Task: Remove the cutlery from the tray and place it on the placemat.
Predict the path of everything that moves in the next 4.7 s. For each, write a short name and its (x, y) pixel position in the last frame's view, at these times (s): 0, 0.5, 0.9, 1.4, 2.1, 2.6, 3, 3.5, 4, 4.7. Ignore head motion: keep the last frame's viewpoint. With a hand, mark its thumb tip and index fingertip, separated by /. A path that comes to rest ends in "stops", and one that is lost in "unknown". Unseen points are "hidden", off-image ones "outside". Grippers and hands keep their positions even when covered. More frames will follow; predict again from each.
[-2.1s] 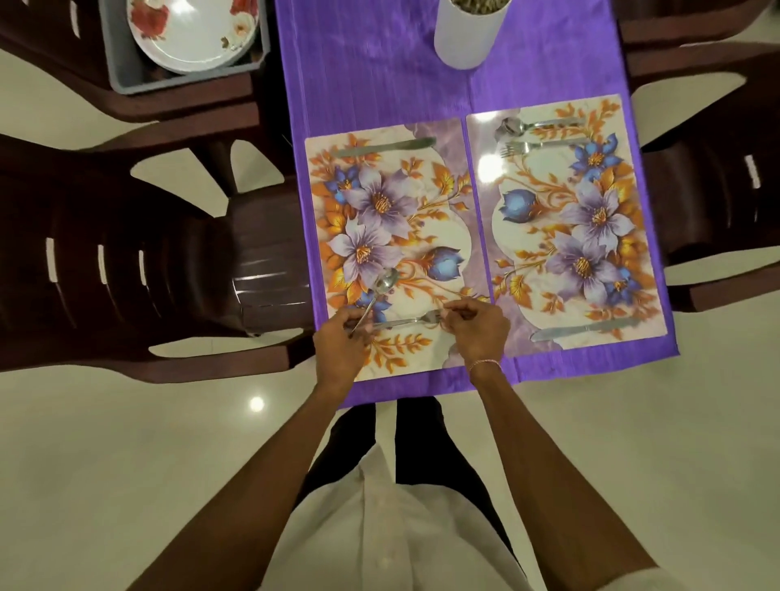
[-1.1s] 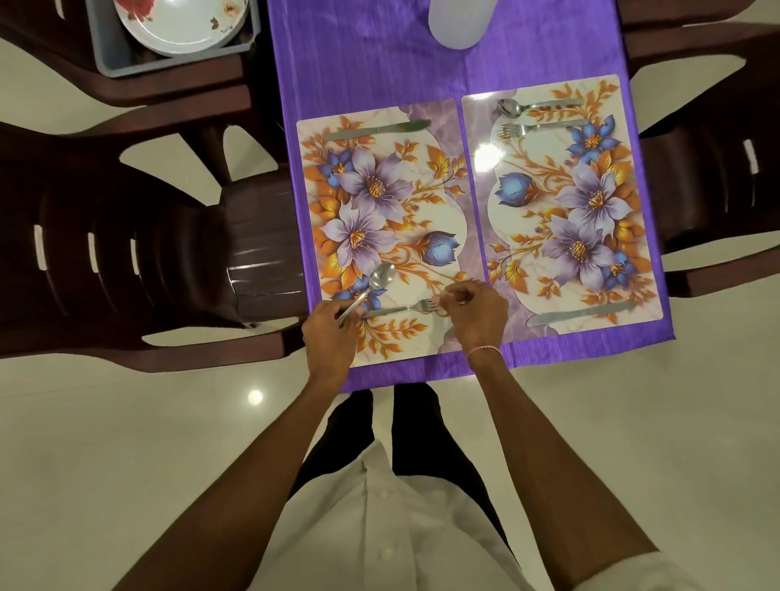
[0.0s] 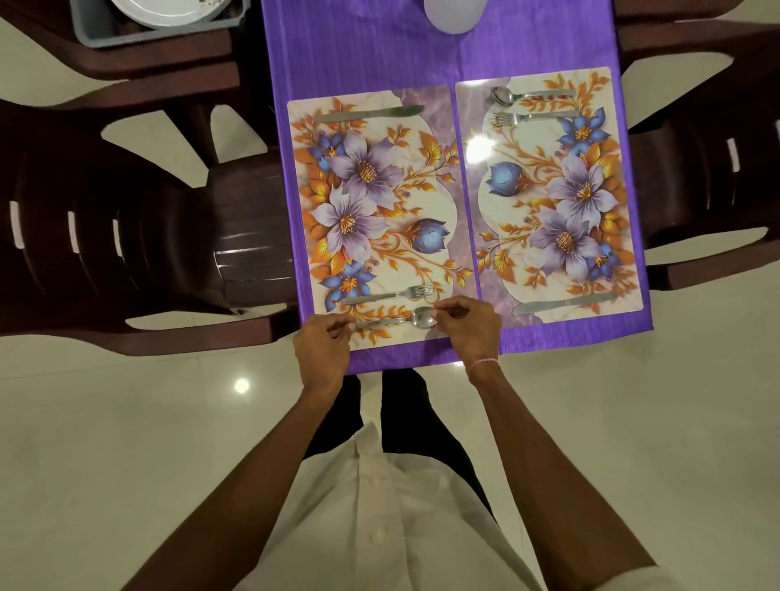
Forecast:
left hand: (353, 323)/(347, 317) (351, 311)/(344, 309) (358, 281)/(340, 272) (343, 284)/(319, 250) (376, 304)/(336, 257) (234, 351)/(175, 314) outside outside outside outside
right hand: (436, 310)/(439, 303) (448, 290)/(448, 293) (445, 260)/(448, 260) (433, 279)/(445, 272) (451, 293)/(461, 285) (306, 326)/(319, 285) outside outside outside outside

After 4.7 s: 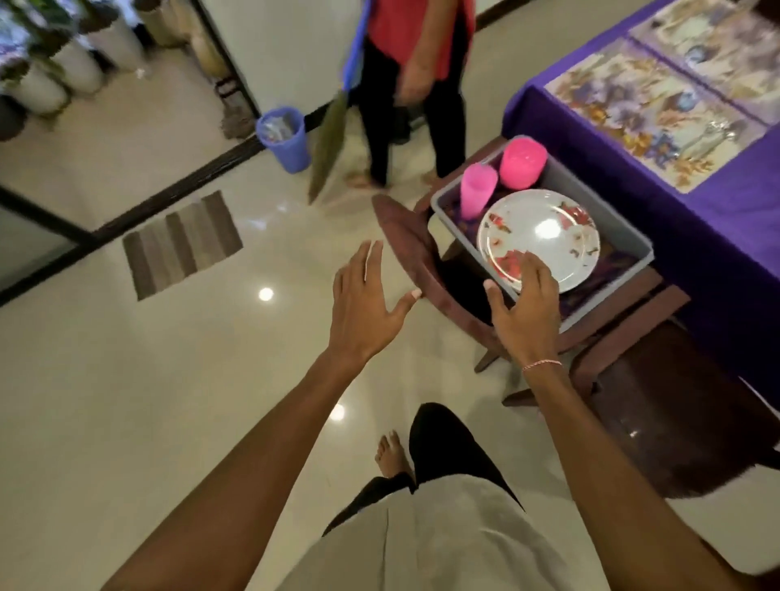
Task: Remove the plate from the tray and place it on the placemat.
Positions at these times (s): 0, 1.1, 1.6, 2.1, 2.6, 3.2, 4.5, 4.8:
white rose-patterned plate: (539, 241) (539, 241) (536, 240) (532, 245) (559, 235) (555, 98) (596, 81) (621, 87)
left hand: (416, 288)/(376, 242) (524, 203)/(537, 186) (547, 197)/(554, 188) (539, 203)/(549, 194) (566, 179)/(569, 180) (568, 31)/(576, 39) (616, 24)/(628, 28) (656, 35)/(662, 38)
right hand: (491, 282)/(521, 257) (533, 260)/(544, 273) (540, 275)/(554, 291) (538, 290)/(550, 293) (582, 283)/(586, 286) (580, 142)/(589, 138) (634, 117)/(648, 121) (620, 128)/(633, 129)

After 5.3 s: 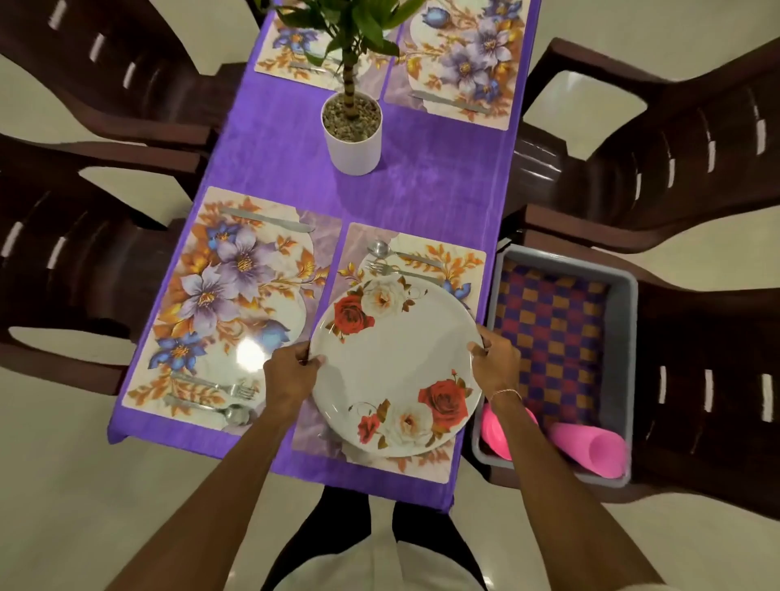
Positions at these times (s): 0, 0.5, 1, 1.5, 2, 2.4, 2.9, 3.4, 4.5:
white rose-patterned plate: (396, 366) (394, 357) (394, 357) (394, 359) (394, 361) (363, 368) (236, 347) (221, 319) (225, 309)
left hand: (320, 359)/(318, 349) (320, 350)/(312, 336) (313, 362)/(305, 358) (312, 365)/(302, 357) (305, 366)/(298, 359) (267, 374)/(252, 367) (137, 346)/(129, 340) (139, 325)/(134, 321) (142, 319)/(136, 314)
right hand: (475, 343)/(469, 324) (469, 334)/(467, 317) (474, 342)/(475, 334) (475, 345)/(476, 340) (475, 349)/(476, 342) (452, 351)/(457, 336) (326, 333)/(332, 320) (304, 298)/(309, 293) (305, 286)/(312, 278)

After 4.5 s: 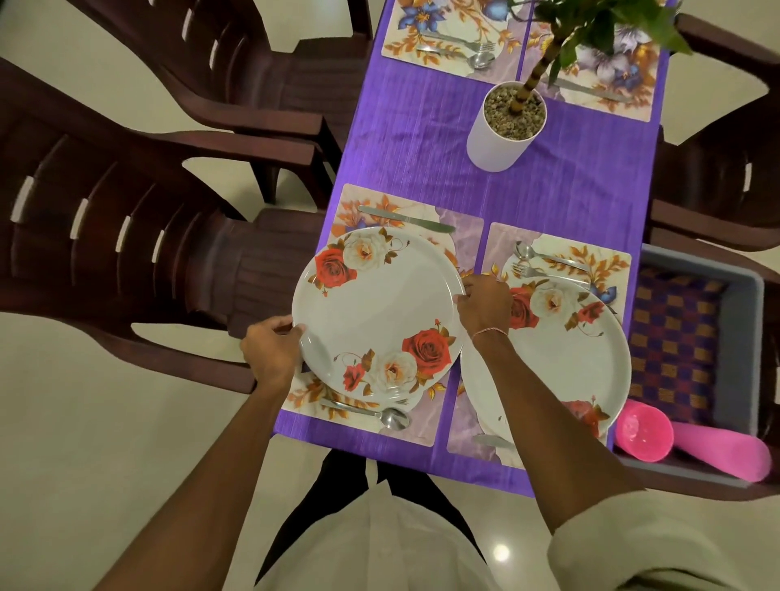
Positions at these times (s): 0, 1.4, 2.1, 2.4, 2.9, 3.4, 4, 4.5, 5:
white rose-patterned plate: (379, 314) (381, 313) (329, 303) (108, 275) outside outside outside outside outside
left hand: (302, 325)/(291, 319) (301, 326)/(291, 319) (220, 307)/(220, 299) outside outside outside outside outside outside
right hand: (458, 291)/(461, 282) (455, 290)/(465, 283) (422, 283)/(430, 270) (231, 263)/(234, 248) outside outside outside outside outside

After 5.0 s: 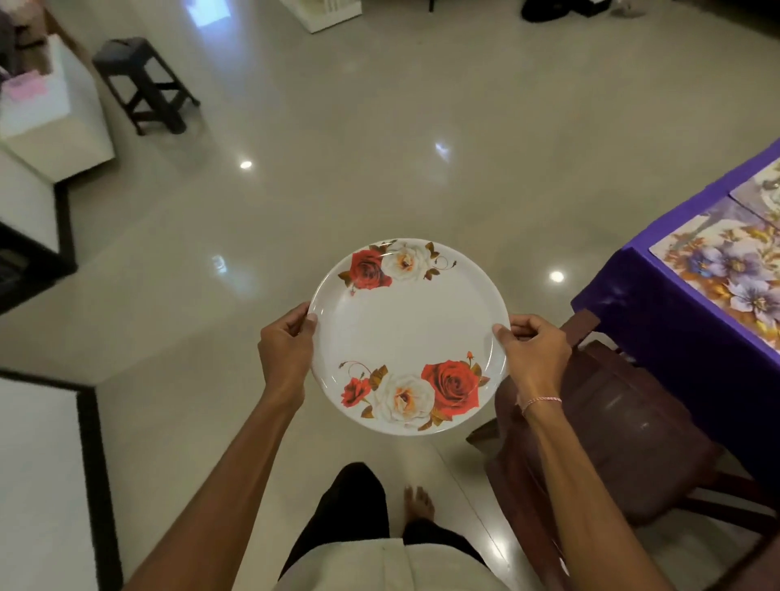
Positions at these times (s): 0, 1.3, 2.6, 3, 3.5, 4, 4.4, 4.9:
white rose-patterned plate: (408, 336) (675, 197) (770, 279) (771, 280) (773, 277) outside outside outside
left hand: (313, 319)/(313, 302) (665, 136)/(685, 133) outside outside outside outside outside outside
right hand: (496, 327)/(504, 323) (709, 250)/(718, 255) (774, 328)/(775, 341) (779, 327)/outside outside outside outside outside

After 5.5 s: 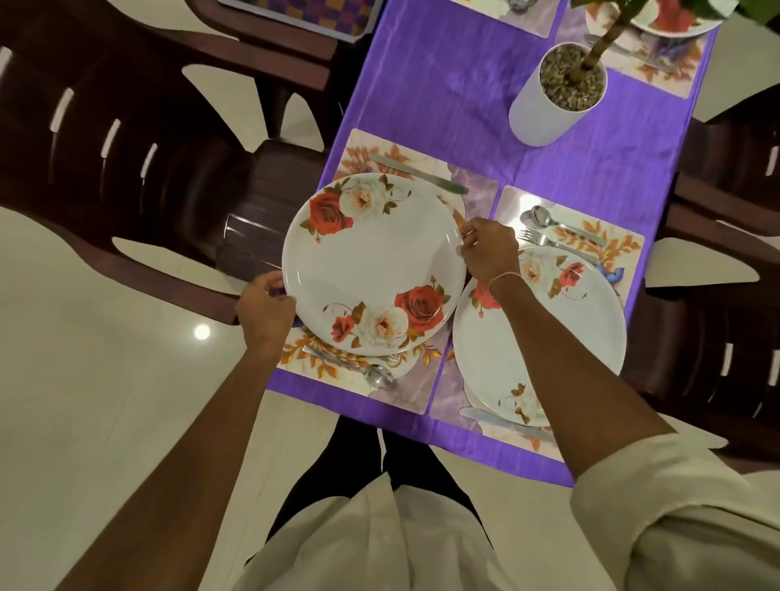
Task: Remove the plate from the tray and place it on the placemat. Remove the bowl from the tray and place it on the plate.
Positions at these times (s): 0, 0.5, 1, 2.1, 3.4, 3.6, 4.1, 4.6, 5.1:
steel fork: (353, 355) (353, 355) (353, 355) (353, 355) (352, 356) (349, 355) (317, 351) stops
left hand: (294, 292)/(284, 276) (302, 297)/(289, 280) (304, 297)/(289, 276) (317, 350)/(304, 334) (312, 370)/(307, 338) (316, 365)/(299, 328) (243, 333)/(225, 296) outside outside
right hand: (463, 248)/(462, 235) (469, 246)/(466, 232) (467, 246)/(467, 231) (411, 356)/(415, 353) (392, 373)/(403, 362) (387, 370)/(408, 359) (332, 329)/(349, 313) (0, 149)/(49, 108) outside

